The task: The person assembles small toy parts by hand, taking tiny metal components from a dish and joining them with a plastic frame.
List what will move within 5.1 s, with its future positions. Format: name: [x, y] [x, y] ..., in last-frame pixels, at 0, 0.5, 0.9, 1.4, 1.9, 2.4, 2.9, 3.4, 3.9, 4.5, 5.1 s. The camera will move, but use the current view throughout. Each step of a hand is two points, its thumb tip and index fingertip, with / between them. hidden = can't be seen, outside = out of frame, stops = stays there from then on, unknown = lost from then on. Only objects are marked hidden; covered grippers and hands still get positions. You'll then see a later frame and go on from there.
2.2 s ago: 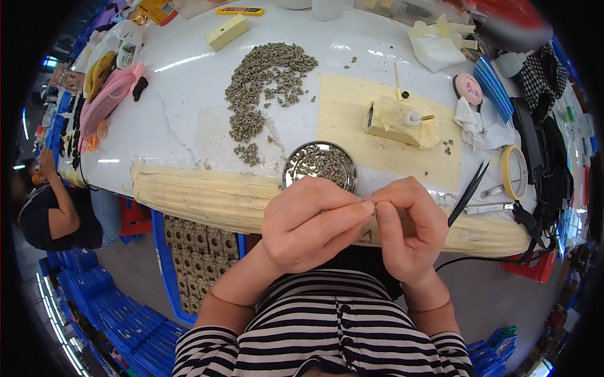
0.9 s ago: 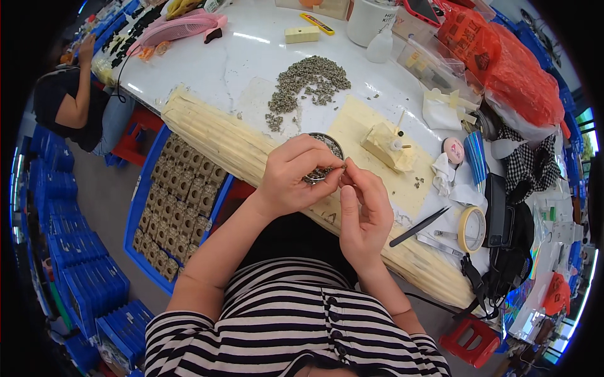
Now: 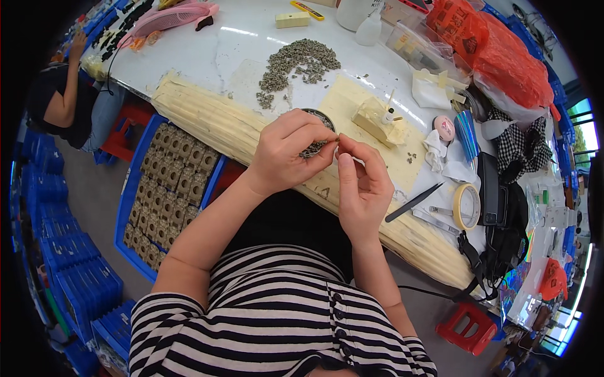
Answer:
tiny grey-beige toy part: [338, 139] [336, 139] [343, 137] hidden hidden hidden hidden hidden hidden [320, 148] [325, 153]
left hand: [331, 143]/[329, 136] [330, 143]/[327, 137] [332, 140]/[333, 134] [306, 134]/[306, 124] [277, 126]/[281, 116] [291, 142]/[296, 132] [290, 135]/[298, 125] [268, 141]/[275, 128] [280, 136]/[283, 125] [312, 156]/[316, 112] [313, 153]/[319, 141]
right hand: [340, 158]/[342, 139] [341, 154]/[341, 137] [344, 149]/[342, 138] [342, 163]/[344, 150] [337, 167]/[339, 154] [329, 169]/[334, 155] [328, 171]/[332, 156] [327, 173]/[332, 156] [326, 171]/[330, 155] [325, 153]/[331, 151] [328, 152]/[332, 153]

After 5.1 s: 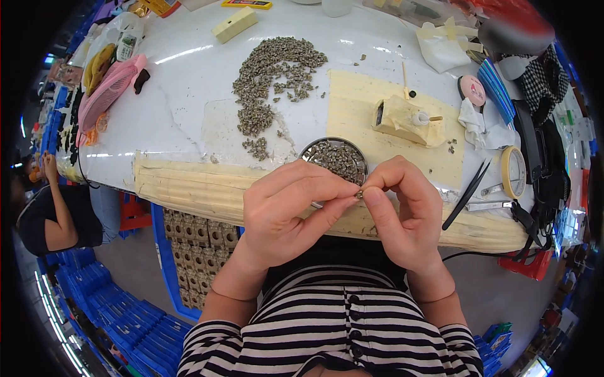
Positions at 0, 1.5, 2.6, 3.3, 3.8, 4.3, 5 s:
right hand: [363, 192]/[368, 191] [368, 196]/[371, 192] [364, 198]/[362, 183] [357, 202]/[356, 186] [368, 198]/[366, 193] [369, 187]/[376, 187] [366, 199]/[362, 190]

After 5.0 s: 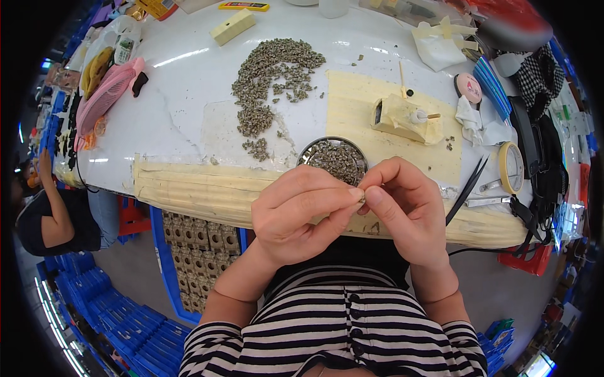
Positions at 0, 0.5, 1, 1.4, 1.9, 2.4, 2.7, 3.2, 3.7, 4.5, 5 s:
tiny grey-beige toy part: [362, 199] [357, 190] [360, 187] [355, 183] [359, 186] [359, 189] [365, 192] [366, 194] [369, 210] [366, 202] [367, 198]
left hand: [348, 201]/[357, 191] [346, 194]/[348, 184] [347, 190]/[348, 181] [340, 187]/[342, 179] [344, 190]/[353, 181] [345, 192]/[352, 182] [353, 195]/[356, 186] [351, 197]/[359, 189] [354, 209]/[361, 204] [351, 205]/[360, 195] [359, 203]/[362, 186]
right hand: [366, 197]/[362, 188] [364, 195]/[359, 186] [359, 196]/[368, 187] [358, 194]/[360, 178] [361, 201]/[360, 183] [364, 195]/[363, 182] [364, 197]/[368, 190] [367, 194]/[374, 191] [368, 202]/[368, 200] [368, 197]/[367, 195] [368, 197]/[371, 193]

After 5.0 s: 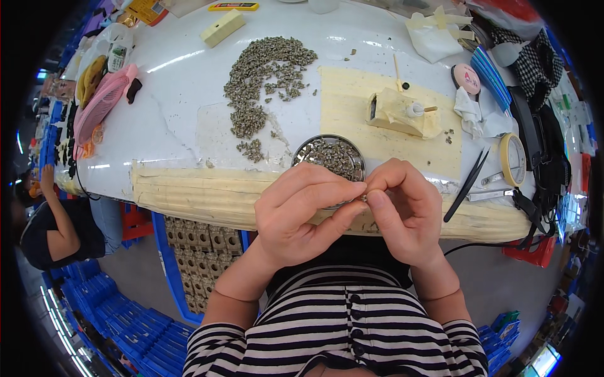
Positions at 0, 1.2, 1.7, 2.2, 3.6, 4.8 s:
left hand: [356, 201]/[358, 185] [353, 199]/[349, 190] [352, 189]/[348, 180] [351, 200]/[352, 191] [357, 199]/[357, 191] [356, 198]/[357, 184]

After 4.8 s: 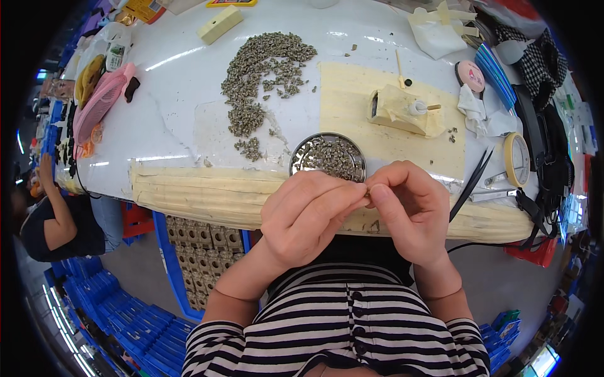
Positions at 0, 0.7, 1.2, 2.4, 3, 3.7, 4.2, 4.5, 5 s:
left hand: [357, 198]/[358, 184] [355, 197]/[352, 187] [356, 197]/[353, 187] [299, 194]/[295, 183] [318, 217]/[295, 184] [290, 197]/[281, 183] [306, 217]/[300, 206] [306, 209]/[299, 200] [300, 213]/[307, 200]
right hand: [369, 190]/[370, 190] [364, 188]/[365, 188] [365, 187]/[364, 188] [371, 188]/[371, 183] [356, 196]/[362, 193] [353, 197]/[359, 194] [339, 206]/[345, 198] stops

